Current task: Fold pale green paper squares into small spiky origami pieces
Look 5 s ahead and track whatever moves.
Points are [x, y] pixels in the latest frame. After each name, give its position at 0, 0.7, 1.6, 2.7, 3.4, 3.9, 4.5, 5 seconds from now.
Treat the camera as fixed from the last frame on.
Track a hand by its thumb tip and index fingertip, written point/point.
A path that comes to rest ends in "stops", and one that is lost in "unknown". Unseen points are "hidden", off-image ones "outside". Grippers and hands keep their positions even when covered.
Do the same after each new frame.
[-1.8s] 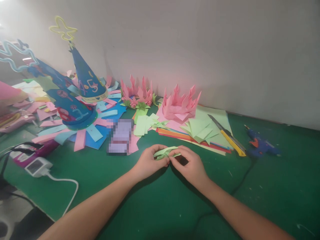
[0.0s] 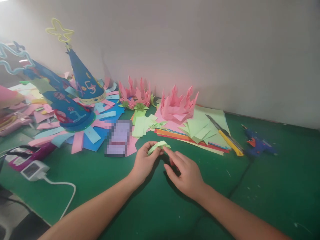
pale green spiky origami piece: [159, 146] [160, 147] [160, 147] [160, 155] [161, 154] [164, 155] stops
left hand: [162, 146]/[159, 145] [159, 147]/[159, 145] [162, 146]/[162, 146] [164, 155]/[164, 151] [166, 153]/[163, 148] [168, 154]/[166, 151] [169, 156]/[169, 153] [171, 155]/[169, 153]
right hand: [167, 164]/[163, 147] [164, 168]/[161, 149] [167, 166]/[160, 154] [168, 157]/[167, 154] [170, 157]/[166, 153] [170, 157]/[168, 154] [169, 157]/[171, 158] [171, 155]/[172, 160]

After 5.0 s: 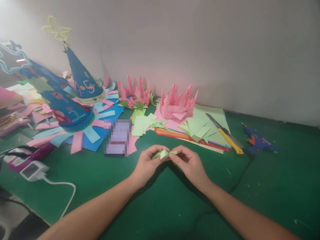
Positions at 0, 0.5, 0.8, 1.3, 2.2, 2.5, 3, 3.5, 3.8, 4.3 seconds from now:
left hand: [170, 154]/[169, 152] [170, 153]/[168, 151] [171, 154]/[169, 152] [170, 152]/[168, 152] [167, 159]/[167, 156] [166, 157]/[168, 157] [169, 158]/[164, 150] [168, 156]/[161, 144] [166, 156]/[157, 144] [169, 158]/[161, 145]
right hand: [170, 154]/[172, 159] [172, 150]/[173, 159] [173, 148]/[173, 159] [170, 152]/[171, 160] [172, 157]/[170, 159] [171, 153]/[172, 154] [172, 154]/[171, 152] [172, 153]/[176, 154] [169, 157]/[170, 157] [168, 155]/[168, 150]

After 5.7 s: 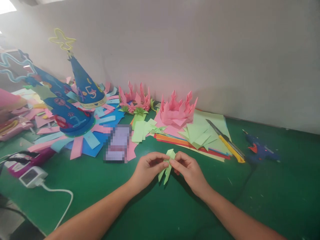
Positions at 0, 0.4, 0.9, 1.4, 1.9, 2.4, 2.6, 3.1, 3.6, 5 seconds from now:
pale green spiky origami piece: [168, 165] [168, 163] [166, 163] [166, 161] [165, 160] [163, 160] [163, 161] [162, 161] [164, 160] [164, 166]
left hand: [170, 164]/[168, 160] [170, 169]/[169, 157] [168, 165]/[168, 157] [167, 162]/[166, 156] [165, 161]/[164, 162] [164, 160]/[164, 160] [164, 160]/[165, 159] [164, 164]/[164, 157] [167, 166]/[166, 157] [161, 162]/[161, 165]
right hand: [170, 160]/[177, 168] [170, 159]/[176, 166] [168, 160]/[175, 165] [168, 161]/[174, 166] [170, 161]/[170, 155] [169, 162]/[166, 163] [169, 162]/[166, 163] [168, 162]/[166, 162] [170, 164]/[167, 163] [170, 164]/[168, 166]

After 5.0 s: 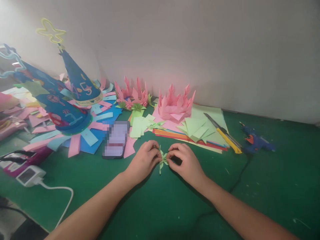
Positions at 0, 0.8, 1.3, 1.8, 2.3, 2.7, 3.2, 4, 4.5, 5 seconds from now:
pale green spiky origami piece: [163, 159] [166, 159] [165, 160] [164, 161] [164, 161] [164, 162] [165, 161] [167, 123] [162, 120] [162, 120]
left hand: [160, 156]/[160, 158] [165, 166]/[163, 160] [160, 160]/[162, 162] [161, 160]/[164, 162] [158, 160]/[160, 160] [160, 159]/[161, 160] [160, 157]/[161, 159] [154, 150]/[157, 150] [156, 151]/[158, 150] [161, 152]/[161, 153]
right hand: [170, 157]/[168, 160] [171, 157]/[168, 160] [169, 158]/[167, 160] [169, 159]/[167, 161] [168, 158]/[167, 162] [167, 158]/[166, 162] [168, 157]/[167, 161] [173, 121]/[172, 124] [189, 136]/[189, 124] [190, 135]/[184, 134]

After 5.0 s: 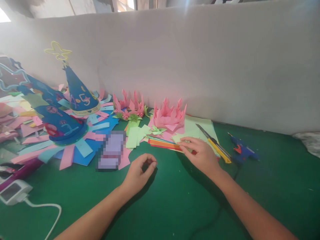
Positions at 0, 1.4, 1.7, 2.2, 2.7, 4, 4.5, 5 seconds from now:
pale green paper square: [187, 143] [159, 160] [157, 168] [156, 169] [159, 173] [162, 168] [165, 170] [166, 169]
left hand: [155, 163]/[156, 164] [156, 167]/[154, 148] [154, 159]/[159, 156] [153, 160]/[157, 155] [157, 168]/[159, 159] [161, 169]/[156, 166] stops
right hand: [183, 146]/[177, 145] [171, 162]/[176, 152] [171, 167]/[162, 166] [167, 175]/[157, 170] [163, 178]/[158, 173] [168, 170]/[168, 155] [162, 173]/[158, 168] [163, 170]/[160, 171]

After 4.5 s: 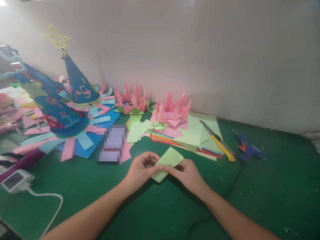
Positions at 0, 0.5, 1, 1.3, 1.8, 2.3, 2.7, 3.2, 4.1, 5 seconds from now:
pale green paper square: [166, 165] [167, 165] [167, 164] [167, 164] [165, 166] [163, 167] [159, 167] [158, 168] [160, 167] [161, 160]
left hand: [165, 166]/[159, 162] [163, 165]/[158, 161] [163, 164]/[154, 162] [162, 165]/[153, 165] [161, 169]/[165, 160] [158, 169]/[163, 159] [154, 168]/[160, 159] [153, 168]/[160, 160] [153, 168]/[161, 160] [155, 162]/[155, 156]
right hand: [164, 168]/[159, 163] [165, 165]/[161, 165] [164, 166]/[161, 167] [164, 166]/[161, 166] [170, 157]/[178, 169] [170, 157]/[173, 163] [167, 163]/[164, 166] [163, 181]/[160, 183] [161, 194]/[154, 193] [172, 161]/[169, 145]

